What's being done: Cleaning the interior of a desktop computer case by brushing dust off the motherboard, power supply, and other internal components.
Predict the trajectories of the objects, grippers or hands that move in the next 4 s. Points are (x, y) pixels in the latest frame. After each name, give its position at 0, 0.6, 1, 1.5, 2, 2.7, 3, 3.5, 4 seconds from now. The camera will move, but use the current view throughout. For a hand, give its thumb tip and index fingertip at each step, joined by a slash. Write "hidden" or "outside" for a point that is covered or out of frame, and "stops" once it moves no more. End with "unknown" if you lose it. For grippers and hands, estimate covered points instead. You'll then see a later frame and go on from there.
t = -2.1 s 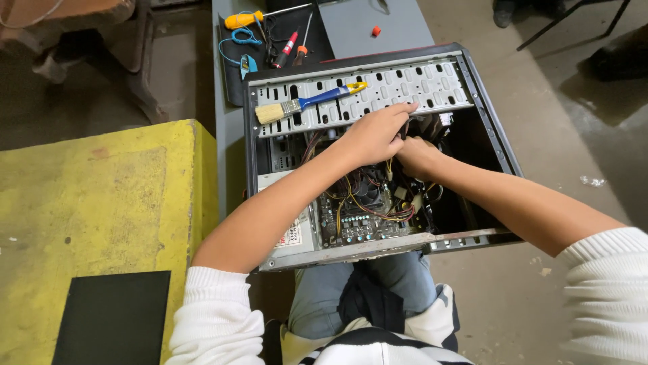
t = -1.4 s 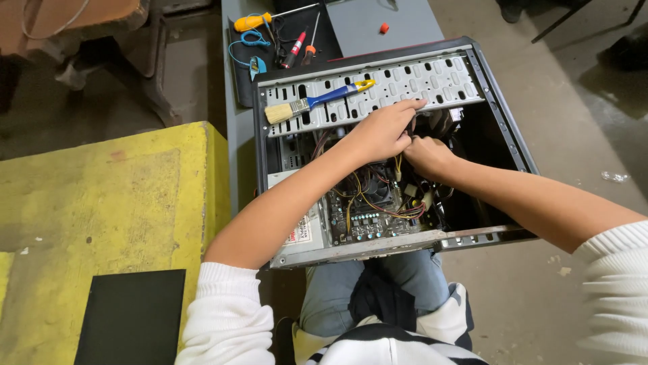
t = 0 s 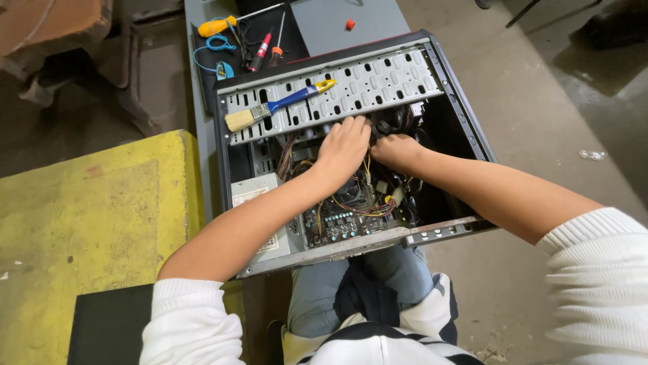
bundle of black cables: (383, 129) (383, 140) (384, 137) (389, 133) (391, 138) (380, 135) (405, 168) (419, 159) (313, 223)
left hand: (365, 132)/(365, 125) (365, 152)/(359, 142) (356, 150)/(364, 143) (365, 158)/(359, 153) (362, 156)/(358, 151) (359, 161)/(357, 156) (345, 162)/(364, 153) (358, 209)/(377, 140) (269, 238)/(290, 209)
right hand: (386, 153)/(384, 156) (376, 153)/(377, 156) (374, 157)/(373, 154) (382, 158)/(385, 162) (374, 157)/(381, 162) (381, 169)/(373, 151) (390, 184)/(383, 179) (393, 226)/(395, 221) (302, 252)/(309, 237)

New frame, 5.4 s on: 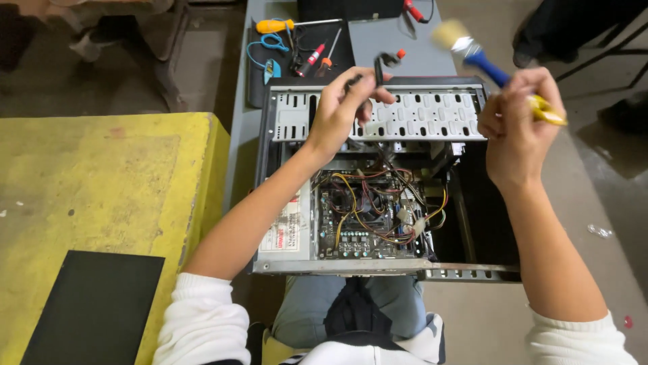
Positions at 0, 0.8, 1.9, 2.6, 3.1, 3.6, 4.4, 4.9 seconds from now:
paintbrush with blue and yellow handle: (490, 69) (519, 147) (503, 166) (459, 153) (464, 109) (474, 102) (453, 154) (441, 148)
bundle of black cables: (369, 85) (386, 103) (390, 122) (372, 127) (369, 130) (411, 140) (381, 106) (376, 107)
left hand: (368, 79)/(385, 83) (387, 111)/(391, 100) (396, 127)/(400, 132) (381, 103)/(388, 129) (379, 104)/(387, 123) (430, 190)/(417, 152) (373, 112)/(378, 99) (378, 119)/(379, 99)
right hand: (510, 92)/(504, 90) (573, 152)/(588, 201) (555, 170)/(570, 216) (487, 185)/(471, 199) (458, 146)/(471, 142) (437, 153)/(480, 152) (474, 189)/(459, 179) (482, 192)/(467, 187)

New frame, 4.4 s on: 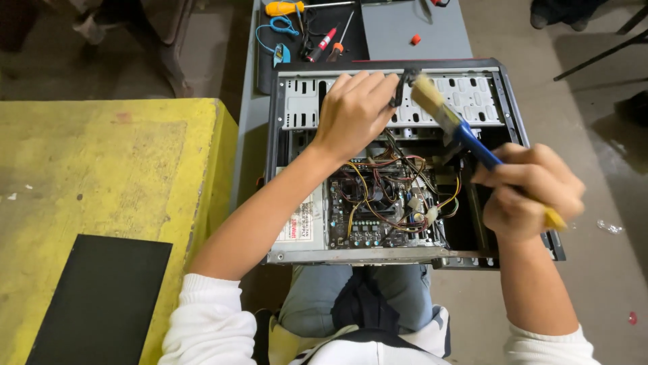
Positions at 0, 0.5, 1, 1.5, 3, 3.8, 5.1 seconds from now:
paintbrush with blue and yellow handle: (474, 145) (463, 138) (474, 147) (460, 163) (464, 154) (463, 149) (427, 149)
bundle of black cables: (397, 93) (392, 94) (391, 98) (391, 98) (365, 97) stops
left hand: (388, 100)/(395, 86) (393, 107)/(396, 86) (398, 100)/(395, 75) (392, 107)/(395, 87) (375, 83)/(365, 100) (377, 81)/(366, 97) (368, 80)/(354, 99)
right hand: (496, 183)/(480, 172) (506, 186)/(489, 180) (499, 185)/(482, 183) (477, 189)/(467, 187) (477, 197)/(464, 193) (462, 195)/(455, 184) (456, 191)/(444, 184)

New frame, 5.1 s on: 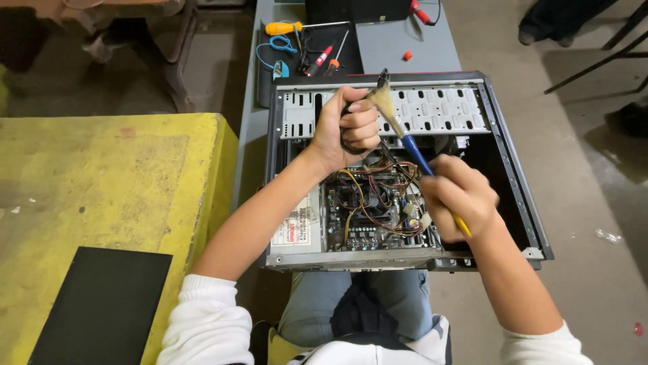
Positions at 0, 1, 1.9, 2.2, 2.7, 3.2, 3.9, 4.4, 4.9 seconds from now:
paintbrush with blue and yellow handle: (416, 154) (432, 156) (422, 163) (429, 166) (516, 167) (491, 218) (485, 200) (482, 144) (469, 169)
bundle of black cables: (358, 105) (357, 104) (357, 109) (358, 111) (370, 104) (378, 110) (384, 120) (390, 139) (384, 134)
left hand: (360, 91)/(347, 108) (363, 93)/(348, 111) (363, 93)/(349, 111) (368, 100)/(352, 116) (372, 106)/(352, 123) (393, 119)/(382, 132) (397, 127)/(385, 140) (389, 142)/(383, 143) (389, 139)/(384, 138)
right hand: (445, 194)/(433, 187) (457, 188)/(447, 201) (445, 194)/(432, 206) (440, 200)/(436, 209) (484, 215)/(483, 210) (469, 254)/(466, 251) (501, 233)/(495, 216) (499, 121)/(501, 150) (490, 167)/(485, 186)

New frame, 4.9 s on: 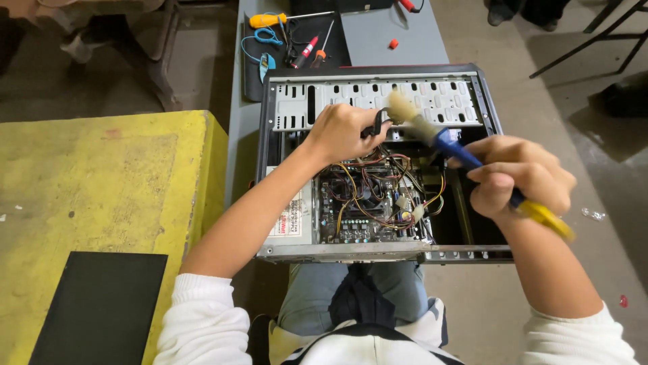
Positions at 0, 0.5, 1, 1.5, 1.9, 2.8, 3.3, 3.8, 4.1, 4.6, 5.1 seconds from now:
paintbrush with blue and yellow handle: (462, 154) (458, 164) (445, 184) (457, 179) (461, 183) (446, 190) (248, 6) (375, 12) (455, 138) (432, 159) (471, 165)
bundle of black cables: (377, 124) (385, 130) (391, 127) (384, 130) (382, 137) (386, 124) (388, 120) (390, 116) (382, 113) (383, 125) (384, 126)
left hand: (382, 128)/(378, 128) (385, 134)/(371, 135) (389, 154)/(385, 142) (393, 140)/(382, 138) (378, 150)/(384, 147) (377, 140)/(378, 132) (380, 141)/(390, 121) (396, 139)/(391, 127) (394, 136)/(386, 126) (388, 140)/(394, 128) (405, 145)/(383, 141)
right hand: (482, 150)/(478, 170) (458, 163)/(461, 182) (515, 209)/(490, 197) (475, 183)/(457, 188) (481, 211)/(471, 195) (453, 191)/(443, 190) (174, 16)/(171, 12) (373, 16)/(371, 38) (469, 144)/(466, 158) (448, 173)/(439, 174) (511, 166)/(489, 174)

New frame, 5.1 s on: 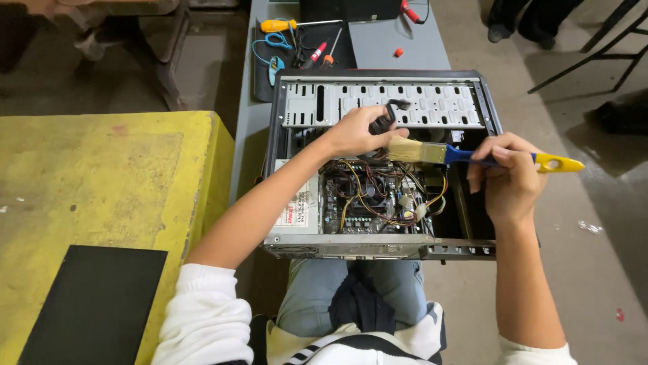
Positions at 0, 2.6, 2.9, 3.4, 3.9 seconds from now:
paintbrush with blue and yellow handle: (468, 155) (408, 153) (408, 150) (412, 148) (419, 148)
bundle of black cables: (386, 119) (405, 120) stops
right hand: (505, 155)/(484, 163) (407, 144)/(389, 139) (408, 143)/(391, 138) (410, 140)/(395, 135) (418, 135)/(403, 129)

